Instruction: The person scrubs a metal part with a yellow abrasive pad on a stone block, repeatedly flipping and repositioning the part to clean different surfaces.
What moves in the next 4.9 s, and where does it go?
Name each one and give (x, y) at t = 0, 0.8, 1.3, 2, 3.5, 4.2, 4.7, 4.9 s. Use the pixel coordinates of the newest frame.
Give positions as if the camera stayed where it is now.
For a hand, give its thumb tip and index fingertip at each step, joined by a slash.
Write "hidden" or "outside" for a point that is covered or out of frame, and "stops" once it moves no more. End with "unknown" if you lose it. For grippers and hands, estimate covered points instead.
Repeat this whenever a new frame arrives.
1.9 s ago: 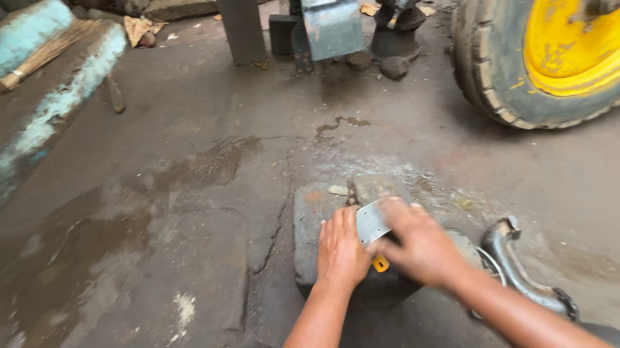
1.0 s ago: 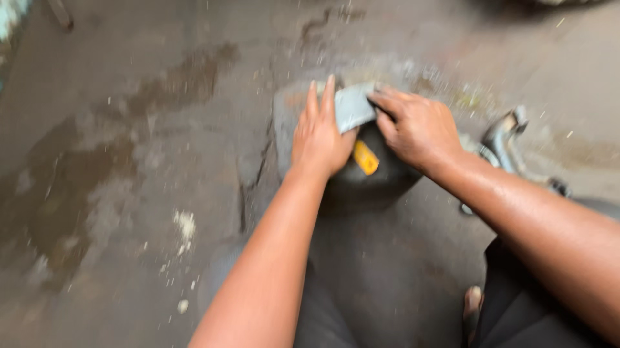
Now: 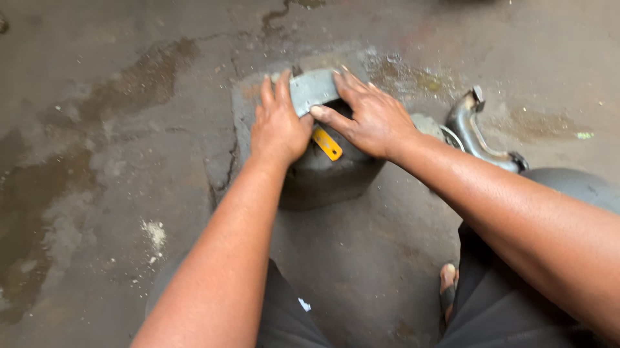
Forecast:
left hand: (312, 114)/(284, 67) (312, 123)/(286, 74) (311, 127)/(288, 76) stops
right hand: (314, 112)/(340, 69) (305, 123)/(341, 69) (316, 154)/(338, 88) (306, 147)/(327, 80) (303, 149)/(330, 78) (306, 172)/(324, 98) (324, 106)/(354, 76) (300, 159)/(317, 88)

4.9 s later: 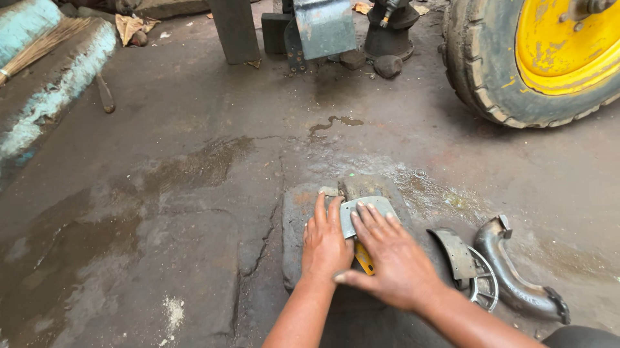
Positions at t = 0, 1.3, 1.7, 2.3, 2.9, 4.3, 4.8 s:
curved metal brake shoe: (360, 211) (342, 217) (344, 212) (362, 204) (363, 203) (355, 209) (358, 217)
small dark abrasive piece: hidden hidden hidden hidden hidden (400, 214) (415, 196)
left hand: (349, 240)/(337, 196) (360, 235)/(325, 207) (359, 231)/(326, 204) (353, 235)/(331, 204) (356, 235)/(326, 203) (356, 223)/(323, 210) (334, 227)/(320, 239)
right hand: (341, 272)/(361, 210) (331, 256)/(347, 197) (339, 254)/(348, 189) (322, 272)/(328, 208) (316, 277)/(334, 206) (399, 221)/(393, 208) (415, 202)/(414, 192)

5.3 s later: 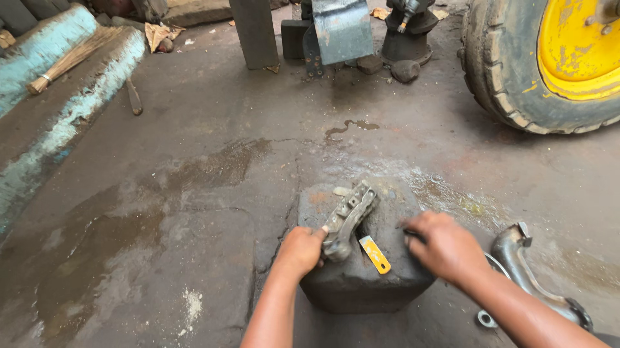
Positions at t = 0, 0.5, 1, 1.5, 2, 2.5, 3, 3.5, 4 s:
curved metal brake shoe: (349, 218) (350, 212) (366, 218) (365, 210) (364, 207) (369, 203) (366, 208) (372, 200) (368, 207)
yellow scraper blade: (375, 255) (374, 252) (388, 219) (380, 217) (382, 212) (386, 217) (388, 219) (384, 218) (380, 223)
left hand: (325, 229)/(320, 248) (348, 224)/(325, 218) (351, 247)/(342, 229) (352, 244)/(346, 219) (352, 237)/(347, 215) stops
right hand: (409, 243)/(403, 225) (387, 264)/(374, 248) (397, 219)/(399, 222) (384, 218)/(399, 207) (389, 215)/(397, 204) (392, 215)/(399, 210) (393, 218)/(396, 213) (389, 216)/(389, 216) (383, 225)/(388, 223)

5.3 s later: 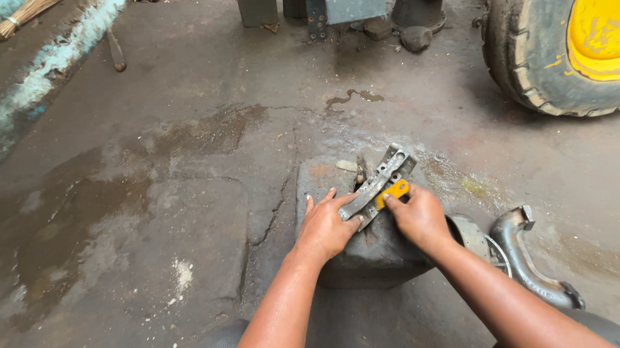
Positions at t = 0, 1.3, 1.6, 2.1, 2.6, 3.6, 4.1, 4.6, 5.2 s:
yellow scraper blade: (391, 194) (396, 197) (392, 202) (382, 201) (378, 199) (392, 197) (396, 191) (389, 196) (393, 193)
right hand: (388, 197)/(393, 195) (393, 201)/(395, 200) (389, 206)/(391, 209) (379, 205)/(388, 194) (376, 206)/(382, 196) (385, 200)/(387, 197) (393, 196)/(399, 187) (387, 201)/(390, 191) (390, 199)/(397, 191)

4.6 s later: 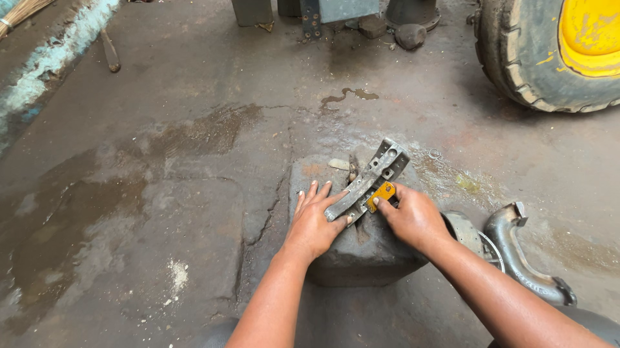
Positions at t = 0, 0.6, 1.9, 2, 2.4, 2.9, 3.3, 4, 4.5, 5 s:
curved metal brake shoe: (367, 182) (367, 183) (367, 182) (367, 184) (356, 197) (356, 198) (307, 257) (358, 214) (354, 213) (355, 205)
yellow scraper blade: (381, 196) (385, 193) (377, 193) (381, 192) (389, 190) (375, 200) (311, 266) (384, 205) (390, 205) (389, 197)
left hand: (348, 222)/(345, 193) (350, 221)/(345, 193) (351, 217)/(344, 192) (351, 217)/(343, 193) (348, 205)/(333, 185) (354, 210)/(340, 201) (339, 234)/(322, 224) (352, 232)/(336, 207) (346, 230)/(334, 212) (344, 229)/(321, 200)
right hand: (378, 201)/(382, 190) (382, 199)/(389, 191) (373, 201)/(382, 185) (376, 200)/(388, 185) (383, 197)/(390, 189) (374, 212)/(376, 200) (322, 278)/(317, 263) (381, 216)/(393, 207) (386, 214)/(394, 204) (384, 206)/(396, 192)

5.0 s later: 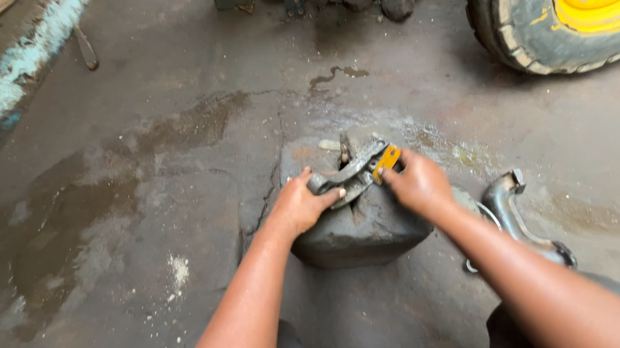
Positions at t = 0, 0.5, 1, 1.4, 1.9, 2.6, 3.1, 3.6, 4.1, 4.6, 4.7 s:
yellow scraper blade: (387, 162) (370, 168) (366, 177) (366, 170) (367, 172) (367, 170) (365, 173) (365, 174) (374, 168) (370, 165) (369, 169)
left hand: (340, 197)/(314, 171) (339, 195)/(328, 178) (340, 193)/(325, 177) (349, 186)/(334, 182) (351, 186)/(336, 180) (350, 188)/(336, 183) (351, 192)/(330, 178) (351, 197)/(336, 176) (351, 194)/(337, 177) (351, 195)/(336, 176) (352, 200)/(337, 179)
right hand: (381, 172)/(393, 157) (367, 177)/(376, 159) (366, 186)/(371, 169) (366, 180)/(370, 168) (366, 183)/(369, 168) (364, 178)/(369, 174) (364, 181)/(367, 176) (364, 183)/(367, 175) (366, 176)/(381, 183) (365, 178)/(381, 183) (362, 176)/(369, 178)

